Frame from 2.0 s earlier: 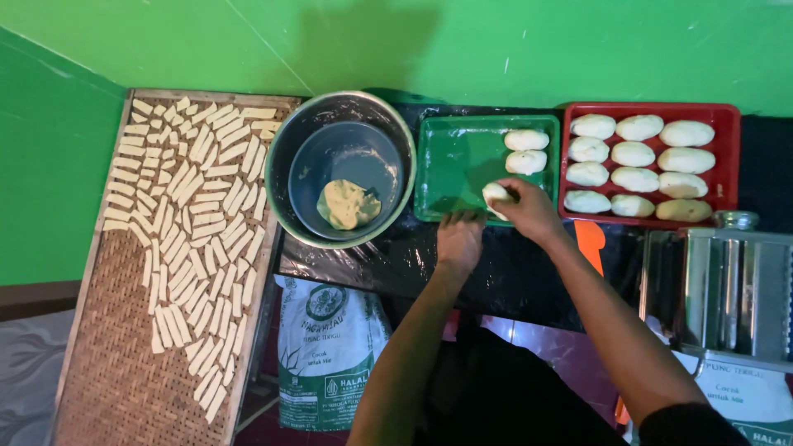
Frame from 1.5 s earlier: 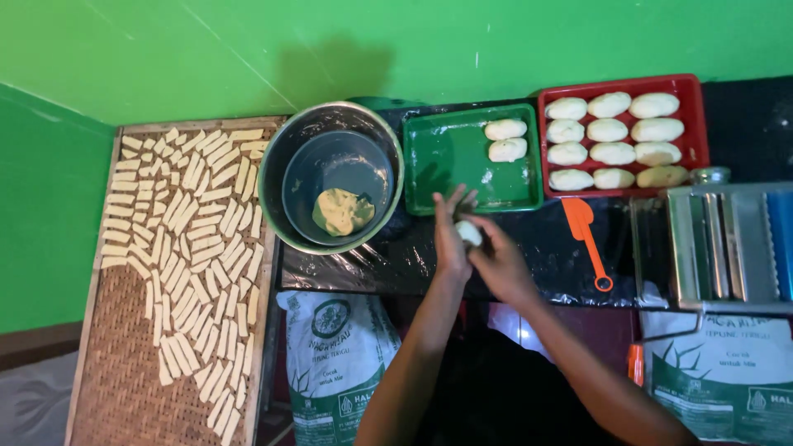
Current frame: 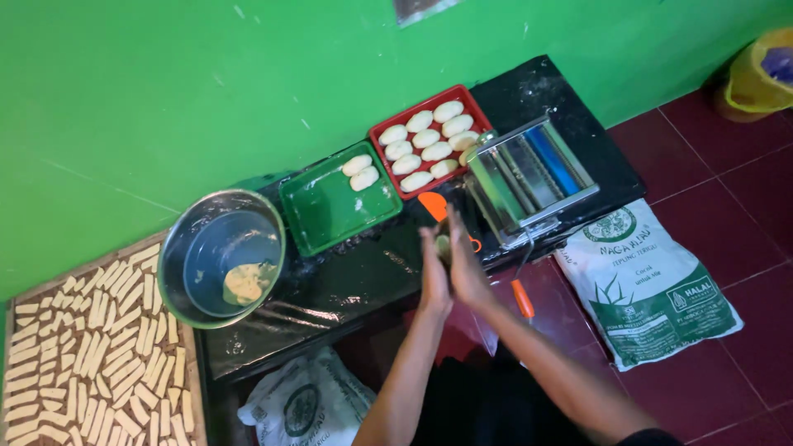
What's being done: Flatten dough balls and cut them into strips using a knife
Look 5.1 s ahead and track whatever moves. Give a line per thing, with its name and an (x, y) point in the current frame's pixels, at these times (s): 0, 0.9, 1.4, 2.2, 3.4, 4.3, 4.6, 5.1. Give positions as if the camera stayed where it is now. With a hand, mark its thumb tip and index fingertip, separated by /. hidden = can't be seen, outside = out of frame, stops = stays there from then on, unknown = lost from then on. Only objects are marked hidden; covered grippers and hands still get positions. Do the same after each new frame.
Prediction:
pale dough piece: (444, 245) (502, 169) (494, 176) (498, 181) (490, 182) (504, 179) stops
pasta machine crank with orange handle: (522, 297) (511, 303) (494, 308) (528, 279) (516, 293) (533, 278) (574, 261) (588, 257)
left hand: (425, 224)/(443, 218) (516, 175)/(502, 157) (505, 189)/(500, 163) (501, 196)/(501, 172) (495, 201)/(468, 182) (499, 194)/(484, 186) (498, 196)/(480, 186) (482, 174)/(475, 181)
right hand: (446, 226)/(438, 203) (510, 278)/(495, 289) (484, 298)/(484, 302) (518, 282)/(519, 285) (505, 283)/(508, 291) (521, 285)/(525, 291) (557, 268)/(562, 261) (573, 254)/(577, 257)

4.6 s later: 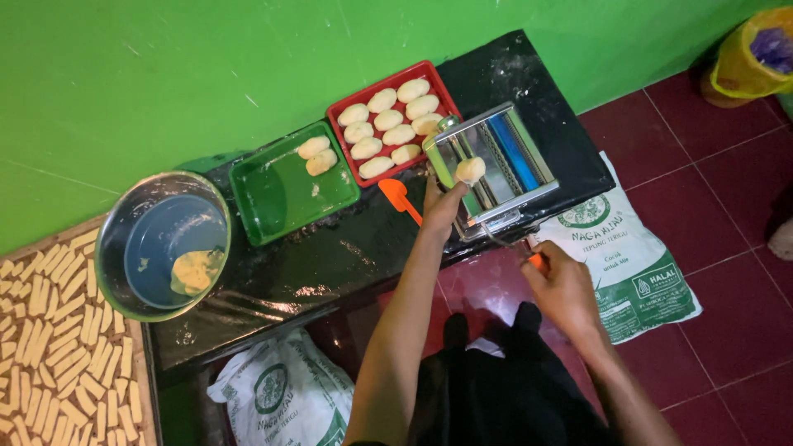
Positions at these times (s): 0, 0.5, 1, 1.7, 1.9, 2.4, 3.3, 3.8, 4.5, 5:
pasta machine crank with orange handle: (539, 264) (559, 255) (500, 283) (465, 302) (483, 296) (547, 279) (547, 257) (547, 256) (541, 256) (509, 271)
left hand: (468, 188)/(452, 176) (451, 164)/(447, 170) stops
right hand: (523, 269)/(530, 261) (545, 250)/(551, 252) (490, 278)/(497, 274) (453, 303)/(446, 296) (467, 298)/(471, 296) (530, 282)/(536, 272) (537, 252)/(544, 248) (528, 250)/(535, 251) (526, 246)/(538, 249) (485, 263)/(507, 260)

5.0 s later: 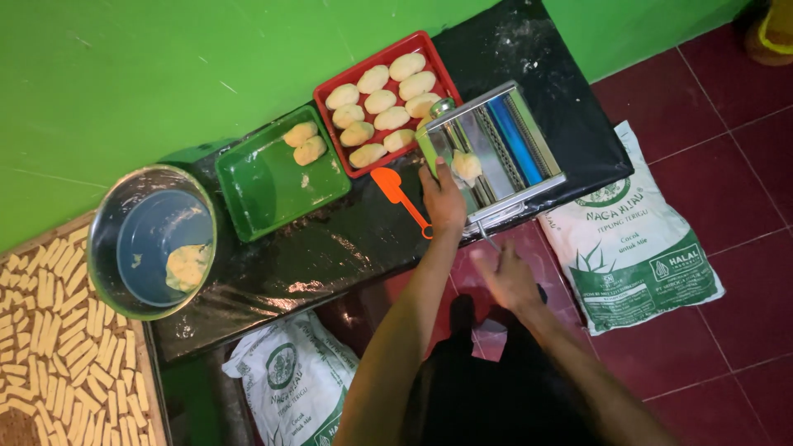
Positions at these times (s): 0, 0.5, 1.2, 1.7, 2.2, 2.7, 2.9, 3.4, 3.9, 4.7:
pasta machine crank with orange handle: (502, 264) (453, 296) (468, 294) (533, 271) (565, 245) (513, 261) (496, 273) (453, 297) (504, 283) (561, 245)
right hand: (475, 257)/(501, 251) (442, 289)/(439, 284) (457, 297)/(462, 303) (518, 276)/(520, 278) (549, 246)/(559, 247) (503, 260)/(511, 253) (486, 267)/(493, 266) (440, 293)/(437, 308) (494, 287)/(499, 286) (546, 243)/(555, 241)

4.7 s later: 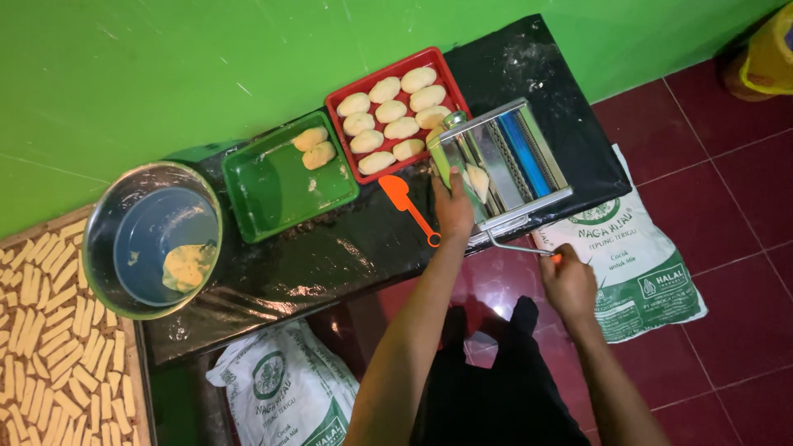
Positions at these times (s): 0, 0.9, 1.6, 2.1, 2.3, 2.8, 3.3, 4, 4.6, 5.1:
pasta machine crank with orange handle: (558, 263) (462, 299) (507, 296) (576, 270) (570, 263) (507, 281) (459, 306) (550, 284) (558, 262) (473, 291)
left hand: (455, 161)/(442, 167) (455, 163)/(451, 173) (458, 172)/(457, 171) (462, 164)/(456, 172) (461, 165)/(459, 176) (456, 164)/(456, 178) (458, 173)/(457, 175) (461, 173)/(459, 175) (458, 163)/(455, 171) (452, 149)/(477, 167)
right hand: (544, 260)/(552, 259) (453, 300)/(455, 313) (494, 298)/(487, 306) (560, 274)/(565, 284) (555, 263)/(563, 268) (495, 276)/(501, 284) (450, 306)/(447, 314) (539, 288)/(535, 295) (543, 262)/(546, 264) (460, 286)/(464, 292)

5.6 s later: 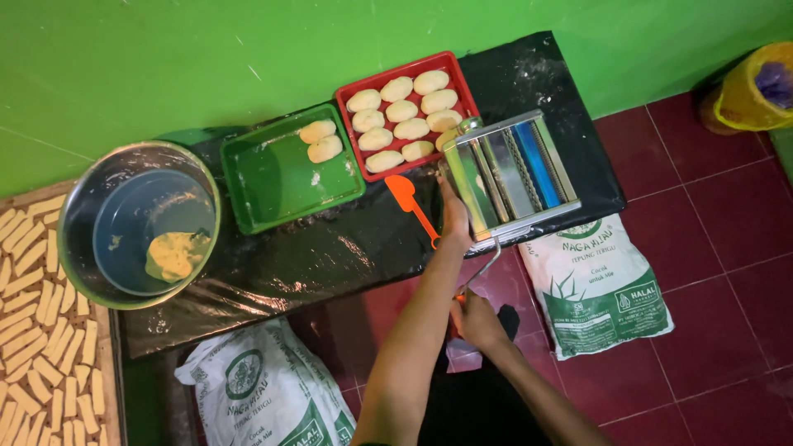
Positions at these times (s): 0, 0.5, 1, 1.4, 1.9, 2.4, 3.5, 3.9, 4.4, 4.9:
pale dough piece: hidden hidden (454, 214) (425, 207) (342, 264) (309, 272) (305, 270) (308, 271) (311, 269) (314, 269)
pasta machine crank with orange handle: (460, 308) (463, 311) (465, 311) (457, 321) (444, 339) (459, 323) (416, 328) stops
left hand: (444, 159)/(454, 180) (466, 187)/(474, 191) (452, 198)/(449, 192) (418, 198)/(415, 190) (322, 256)/(327, 245) (271, 279)/(276, 275) (268, 287)/(270, 271) (269, 285)/(271, 271) (269, 281)/(270, 267) (274, 277)/(273, 268)
right hand: (452, 303)/(454, 309) (455, 310)/(452, 311) (453, 303)/(455, 311) (442, 310)/(439, 318) (436, 318)/(427, 326) (452, 291)/(445, 293) (329, 256)/(326, 243) (334, 250)/(340, 244) (332, 258)/(345, 246) (335, 252)/(344, 242)

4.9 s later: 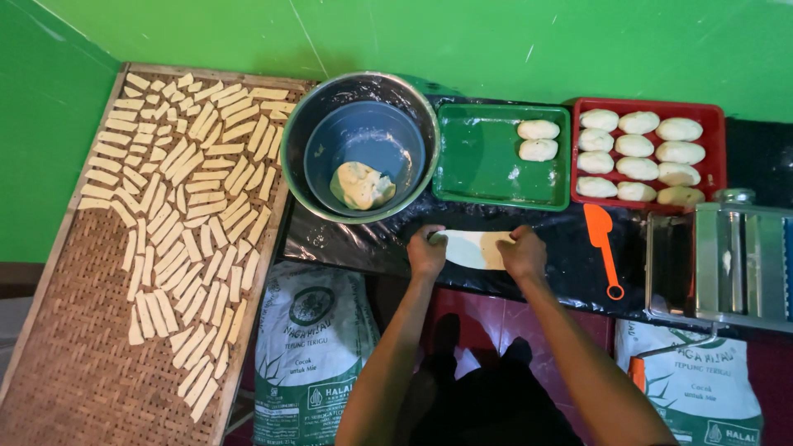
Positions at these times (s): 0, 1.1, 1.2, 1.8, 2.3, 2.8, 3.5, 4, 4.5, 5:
pale dough piece: (477, 249) (503, 255) (498, 254) (493, 254) (489, 254) (506, 256) (507, 257) (505, 259) (509, 259) (530, 263)
left hand: (444, 238)/(444, 229) (441, 244)/(442, 233) (440, 247)/(441, 236) (439, 249)/(440, 239) (438, 250)/(438, 239) (466, 253)/(470, 243) (494, 287)/(488, 249) (486, 267)/(463, 242) (480, 257)/(470, 245) (516, 262)/(513, 243)
right hand: (500, 243)/(511, 238) (566, 259)/(569, 253) (554, 257)/(558, 251) (493, 288)/(515, 254) (511, 280)/(537, 247) (541, 280)/(562, 255) (510, 286)/(527, 253) (540, 292)/(557, 261) (647, 373)/(690, 382) (604, 369)/(604, 365)

